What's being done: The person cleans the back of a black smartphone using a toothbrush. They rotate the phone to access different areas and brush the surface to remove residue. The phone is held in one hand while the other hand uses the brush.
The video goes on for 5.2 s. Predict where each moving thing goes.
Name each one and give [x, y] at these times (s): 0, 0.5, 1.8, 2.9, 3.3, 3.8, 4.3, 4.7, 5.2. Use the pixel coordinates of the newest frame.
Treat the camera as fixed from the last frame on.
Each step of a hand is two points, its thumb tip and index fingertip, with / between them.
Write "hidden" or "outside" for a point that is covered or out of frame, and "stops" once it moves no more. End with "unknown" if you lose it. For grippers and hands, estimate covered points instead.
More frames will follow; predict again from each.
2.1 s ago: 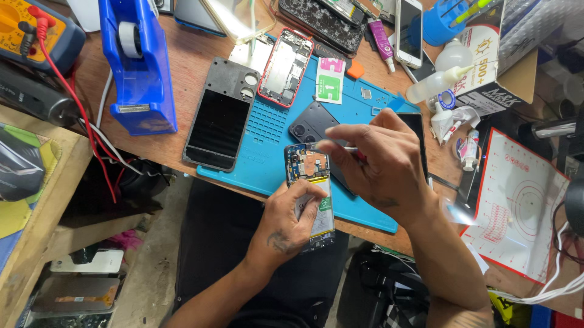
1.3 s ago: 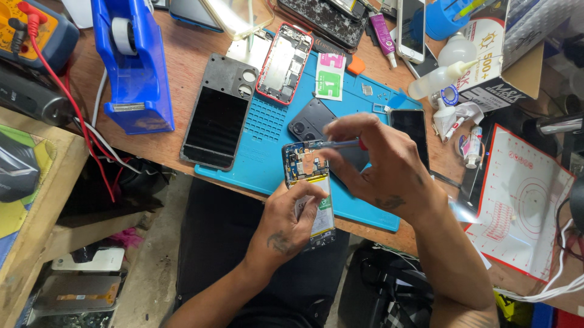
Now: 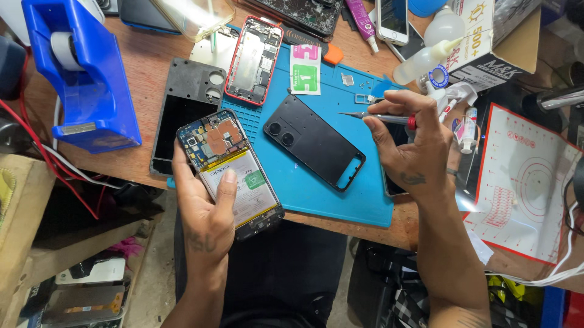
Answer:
opened smartphone body with battery and circuit board: [229, 175] [240, 175] [261, 177] [267, 179] [267, 180] [268, 182] stops
silver precision screwdriver with red cap: [379, 118] [370, 117] [353, 134] [304, 150] [305, 150] [305, 151] [321, 148] [334, 150] [305, 170]
left hand: [230, 174]/[192, 128] [242, 171]/[199, 126] [260, 175]/[219, 125] [261, 177]/[230, 126] [261, 178]/[231, 128] [245, 169]/[263, 151] [246, 167]/[268, 170] [242, 168]/[265, 164] [241, 169]/[266, 168]
right hand: [364, 119]/[392, 94] [358, 118]/[383, 94] [348, 138]/[375, 112] [301, 155]/[315, 125] [301, 153]/[317, 123] [302, 155]/[318, 125] [316, 151]/[338, 124] [332, 152]/[361, 124] [299, 178]/[323, 149]

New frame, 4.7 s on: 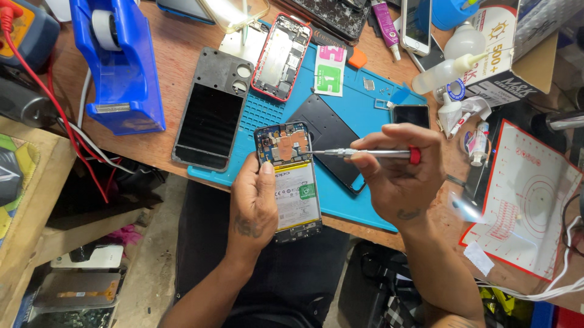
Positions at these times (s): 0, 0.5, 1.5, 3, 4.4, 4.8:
opened smartphone body with battery and circuit board: [290, 182] [291, 182] [292, 181] [291, 181] [279, 174] [280, 174]
silver precision screwdriver with red cap: [361, 153] [332, 169] [325, 182] hidden [389, 128] [380, 131]
left hand: [268, 162]/[288, 161] [267, 164]/[290, 165] [289, 175]/[290, 157] [288, 171]/[289, 160] [279, 164]/[278, 146] [279, 166]/[280, 146]
right hand: [359, 155]/[391, 130] [325, 178]/[353, 151] [308, 179]/[319, 154] [290, 166]/[291, 150] [380, 133]/[390, 127] [370, 131]/[380, 125]

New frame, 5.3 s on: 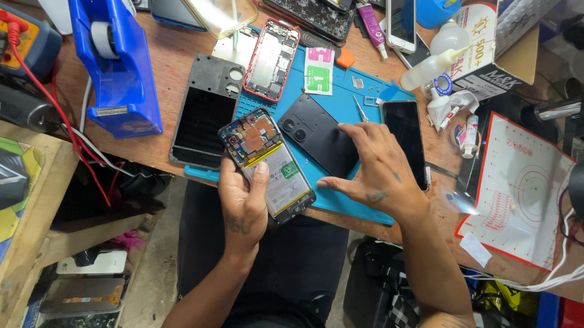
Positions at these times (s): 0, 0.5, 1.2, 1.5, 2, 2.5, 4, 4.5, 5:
opened smartphone body with battery and circuit board: [267, 167] [263, 164] [282, 177] [292, 158] [295, 152] [313, 146] [325, 166] [335, 171] [327, 157]
black phone back cover: [323, 138] [331, 138] [289, 154] [291, 152] [292, 149] [312, 142] [329, 159] [337, 163] [330, 148]
left hand: [264, 159]/[262, 138] [257, 162]/[252, 139] [260, 159]/[278, 135] [276, 153]/[292, 144] [272, 151]/[291, 138] [274, 149]/[282, 132] [279, 140]/[275, 123] [287, 176]/[300, 166] [276, 157]/[279, 145]
right hand: [321, 185]/[342, 124] [332, 176]/[353, 123] [293, 201]/[324, 131] [291, 200]/[322, 130] [324, 160]/[321, 138] [347, 148]/[338, 143] [362, 163]/[355, 146] [365, 149]/[346, 146] [413, 127]/[341, 150]

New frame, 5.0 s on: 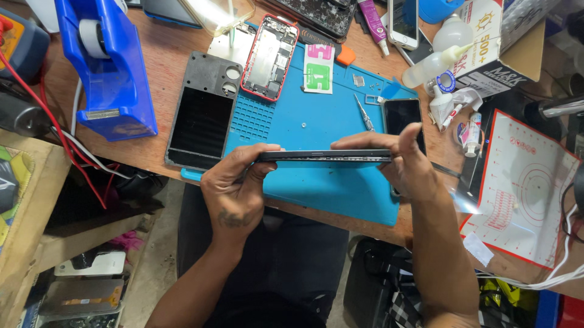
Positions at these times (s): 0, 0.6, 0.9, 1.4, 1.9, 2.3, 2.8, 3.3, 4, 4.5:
opened smartphone body with battery and circuit board: [325, 159] [320, 165] [319, 166] [317, 167] [312, 167] [310, 165] [314, 166] [309, 171] [317, 171] [318, 165]
black phone back cover: [325, 154] [320, 161] [319, 162] [317, 163] [312, 163] [309, 161] [314, 163] [309, 168] [317, 168] [317, 161]
left hand: [273, 159]/[276, 147] [283, 164]/[290, 153] [282, 166]/[292, 154] [299, 171]/[299, 157] [300, 169]/[298, 156] [305, 167]/[305, 155] [306, 168]/[307, 159] [304, 169]/[308, 161] [273, 177]/[288, 161] [288, 175]/[285, 155]
right hand: [414, 127]/[340, 150] [335, 168]/[339, 153] [335, 169]/[339, 157] [334, 172]/[336, 155] [338, 172]/[322, 153] [340, 172]/[324, 152] [332, 172]/[333, 148] [320, 176]/[316, 160] [348, 178]/[341, 156] [354, 169]/[351, 155]

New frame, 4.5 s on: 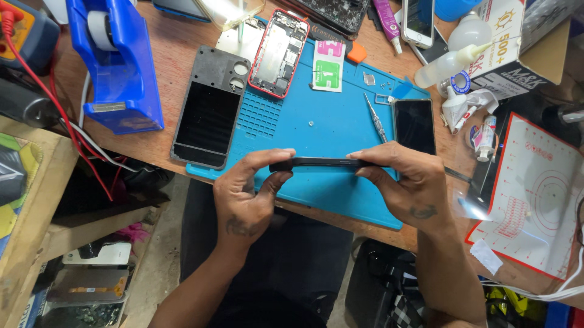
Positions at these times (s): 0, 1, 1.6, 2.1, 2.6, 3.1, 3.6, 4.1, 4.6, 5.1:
opened smartphone body with battery and circuit board: [321, 165] [335, 146] [348, 138] [351, 149] [330, 148] [327, 150] [327, 153] [321, 160] [359, 159] [382, 164]
black phone back cover: [321, 161] [335, 143] [349, 135] [351, 146] [330, 145] [328, 147] [328, 150] [321, 157] [359, 157] [382, 162]
left hand: [291, 174]/[288, 153] [315, 166]/[307, 151] [324, 156]/[332, 132] [332, 161]/[347, 147] [295, 155]/[292, 136] [286, 157]/[284, 139] [271, 157]/[281, 142] [300, 165]/[293, 144] [349, 170]/[349, 145] [347, 165]/[364, 153]
right hand: [358, 170]/[355, 156] [368, 154]/[368, 145] [382, 157]/[399, 105] [361, 158]/[364, 142] [363, 152]/[364, 136] [381, 152]/[380, 142] [354, 160]/[368, 129] [337, 164]/[341, 148] [358, 162]/[377, 150] [368, 164]/[391, 152]

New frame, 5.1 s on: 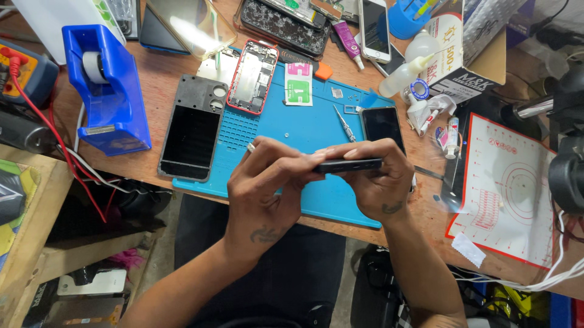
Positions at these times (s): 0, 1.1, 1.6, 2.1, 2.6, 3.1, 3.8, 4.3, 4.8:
opened smartphone body with battery and circuit board: [345, 166] [312, 151] [299, 160] [278, 154] [294, 141] [303, 145] [318, 153] stops
black phone back cover: [345, 164] [313, 149] [300, 159] [278, 154] [294, 141] [303, 145] [318, 153] stops
silver precision screwdriver with red cap: [349, 133] [349, 133] [349, 133] [349, 133] [389, 90] [408, 94] [398, 95] [388, 115] [377, 128]
left hand: [312, 168]/[322, 156] [307, 171]/[270, 113] [304, 167]/[293, 138] [277, 145]/[280, 127] [297, 124]/[306, 113] [306, 130]/[307, 115] [320, 144]/[307, 110] [331, 142]/[320, 104] [331, 143]/[330, 143]
right hand: [337, 169]/[355, 155] [346, 167]/[357, 158] [312, 197]/[316, 193] [346, 148]/[355, 137] [396, 103]/[403, 102] [396, 94]/[407, 90] [390, 94]/[409, 81] [390, 114]/[408, 101] [375, 128]/[396, 106]

